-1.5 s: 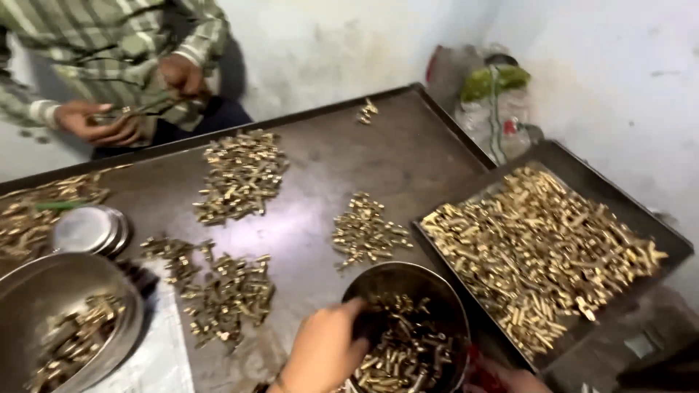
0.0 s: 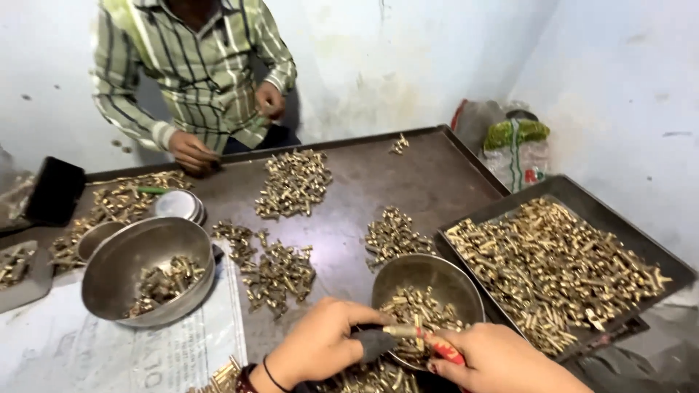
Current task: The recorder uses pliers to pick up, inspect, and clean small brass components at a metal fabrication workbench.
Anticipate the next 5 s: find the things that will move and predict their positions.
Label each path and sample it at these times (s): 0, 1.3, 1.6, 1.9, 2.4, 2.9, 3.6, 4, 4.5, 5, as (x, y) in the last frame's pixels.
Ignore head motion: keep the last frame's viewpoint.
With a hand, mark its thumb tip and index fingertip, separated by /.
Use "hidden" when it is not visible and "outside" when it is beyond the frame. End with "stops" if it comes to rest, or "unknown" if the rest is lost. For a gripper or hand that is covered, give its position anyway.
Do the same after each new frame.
red cloth-wrapped hand tool: (443, 348) (386, 330) (404, 353) (429, 382) (467, 353) (491, 326) (538, 380) (473, 366) (427, 365) (402, 385)
small brass fitting: (400, 330) (375, 304) (384, 307) (417, 344) (382, 301) hidden hidden hidden hidden hidden
small brass fitting: hidden hidden hidden hidden hidden hidden hidden (439, 318) (399, 322) (387, 346)
left hand: (374, 341)/(389, 322) (366, 267)/(377, 254) (396, 268)/(413, 259) (425, 292)/(445, 290) (380, 327)/(395, 304) (375, 352)/(389, 333) (417, 301)/(415, 301) (433, 340)/(438, 325) (384, 358)/(390, 337) (369, 320)/(390, 305)
right hand: (435, 369)/(440, 355) (394, 328)/(389, 312) unknown

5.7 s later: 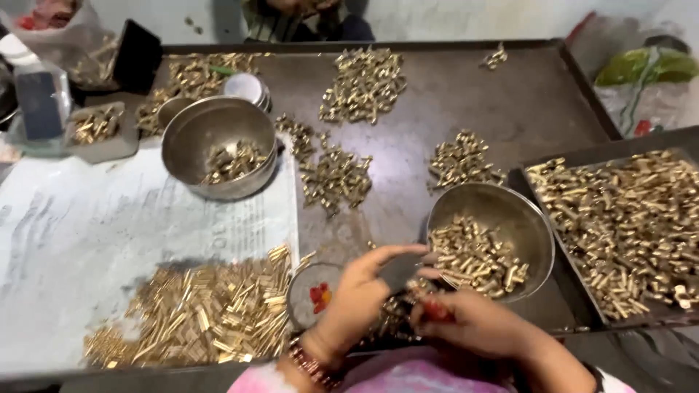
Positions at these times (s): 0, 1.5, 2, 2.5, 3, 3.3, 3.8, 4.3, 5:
red cloth-wrapped hand tool: (437, 311) (552, 341) (519, 311) (447, 320) (469, 308) (478, 283) (459, 309) (502, 324) (538, 368)
small brass fitting: hidden hidden (495, 262) (441, 296) (464, 281) (470, 263) hidden hidden hidden
left hand: (396, 270)/(415, 247) (439, 232)/(441, 224) (479, 264)/(493, 249) (461, 251)/(479, 239) (497, 232)/(520, 224) (463, 240)/(485, 226) (440, 259)/(465, 246) (356, 297)/(373, 266) (444, 241)/(439, 237)
right hand: (422, 327)/(421, 329) (536, 341)/(536, 339) (499, 322)/(497, 318) (434, 330)/(449, 332) (446, 314)/(446, 317) (468, 287)/(483, 290) (447, 329)/(436, 325) (480, 358)/(468, 318) (517, 370)/(516, 355)

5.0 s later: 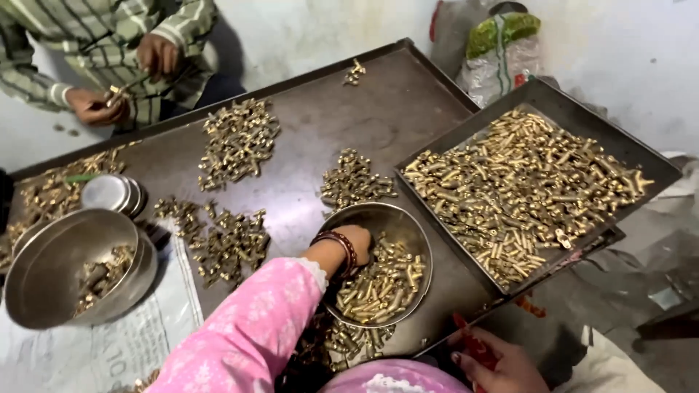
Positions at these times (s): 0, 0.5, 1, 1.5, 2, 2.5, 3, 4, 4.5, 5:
red cloth-wrapped hand tool: (476, 348) (456, 297) (414, 330) outside outside outside outside outside (466, 371) (429, 350)
small brass fitting: hidden hidden (368, 303) (344, 338) (310, 387) outside outside outside (425, 345) (281, 324)
left hand: (363, 253)/(360, 249) (364, 254)/(379, 238) (354, 317)/(365, 295) (311, 348)/(339, 353) (299, 331)/(339, 314) (288, 358)/(334, 350) outside outside outside/(447, 342) (304, 344)/(304, 308)
right hand: (458, 358)/(456, 342) (445, 311)/(445, 302) (396, 342)/(386, 324) outside (327, 388)/(317, 385) outside outside outside (460, 379)/(469, 359) (407, 369)/(400, 366)

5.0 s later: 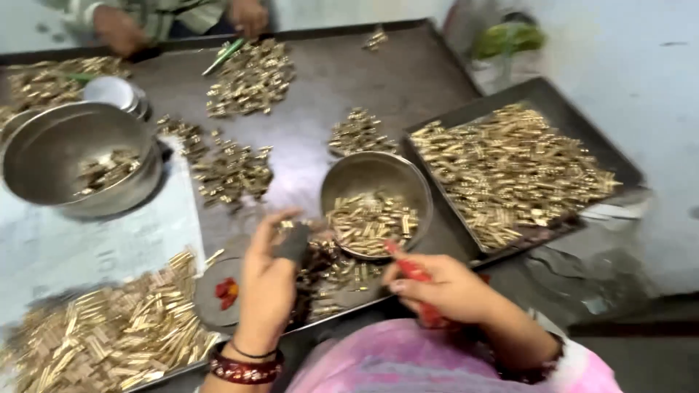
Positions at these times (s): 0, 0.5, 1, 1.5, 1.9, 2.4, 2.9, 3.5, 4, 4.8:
red cloth-wrapped hand tool: (415, 275) (430, 247) (436, 254) (445, 244) (404, 248) (357, 242) (364, 237) (370, 234) (413, 257) (450, 254)
small brass fitting: hidden hidden hidden hidden (365, 204) (343, 222) (355, 208) (350, 199) (353, 184) hidden
left hand: (306, 249)/(311, 217) (275, 267)/(277, 243) (379, 198)/(387, 193) (388, 198)/(377, 193) (351, 210)/(365, 196) (337, 177)/(355, 174) (358, 166)/(374, 152) (353, 154)/(371, 149) (349, 184)/(361, 174) (304, 229)/(313, 212)
right hand: (394, 289)/(386, 288) (417, 255)/(409, 252) (426, 270)/(422, 263) (431, 251)/(425, 242) (391, 258)/(383, 250) (352, 252)/(365, 247) (355, 250)/(355, 240) (359, 249)/(350, 254) (400, 268)/(392, 266) (432, 263)/(429, 260)

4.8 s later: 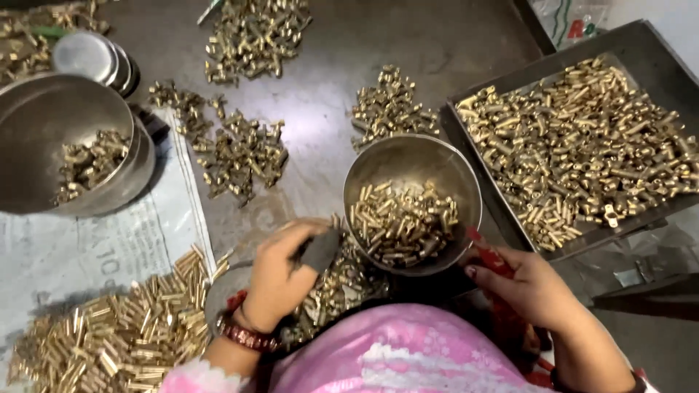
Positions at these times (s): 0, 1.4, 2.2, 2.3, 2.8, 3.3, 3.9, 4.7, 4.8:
red cloth-wrapped hand tool: (493, 262) (413, 280) (371, 253) (366, 251) (375, 242) (391, 241) (465, 250) (467, 271) (461, 263)
small brass fitting: hidden hidden (344, 234) (350, 229) (361, 214) (373, 219) hidden hidden hidden
left hand: (324, 245)/(335, 224) (381, 225)/(373, 239) (350, 183)/(381, 184) (343, 174)/(364, 175) (354, 176)/(370, 160) (338, 240)/(362, 195) (279, 287)/(289, 259) (376, 227)/(395, 206) (383, 233)/(404, 199)
right hand: (471, 271)/(465, 265) (407, 299)/(407, 271) (357, 293)/(353, 288) (369, 256)/(378, 251) (375, 246)/(381, 240) (383, 241)/(379, 223) (441, 274)/(433, 266) (449, 281)/(443, 276) (443, 273)/(438, 263)

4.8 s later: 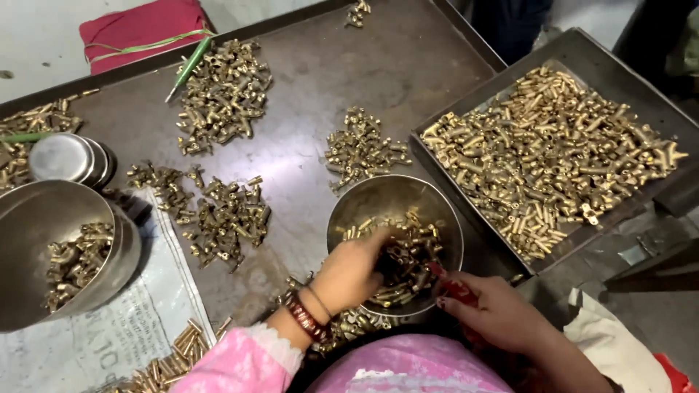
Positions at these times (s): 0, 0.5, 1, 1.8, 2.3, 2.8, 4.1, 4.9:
red cloth-wrapped hand tool: (457, 290) (412, 304) (379, 336) (373, 364) (385, 330) (460, 295) (382, 356) (361, 362)
small brass fitting: hidden (367, 294) (356, 318) (349, 354) hidden hidden hidden hidden
small brass fitting: hidden hidden hidden hidden hidden hidden (351, 343) (330, 352)
left hand: (376, 273)/(391, 237) (361, 319)/(389, 284) (359, 273)/(383, 242) (340, 311)/(363, 299) (223, 351)/(225, 330) (380, 272)/(385, 253) (357, 290)/(378, 276) (315, 297)/(334, 273)
right hand: (441, 304)/(435, 293) (406, 320)/(400, 301) (362, 361)/(353, 354) outside (378, 350)/(372, 345) (449, 310)/(445, 298) (360, 378)/(354, 375) (347, 377)/(352, 372)

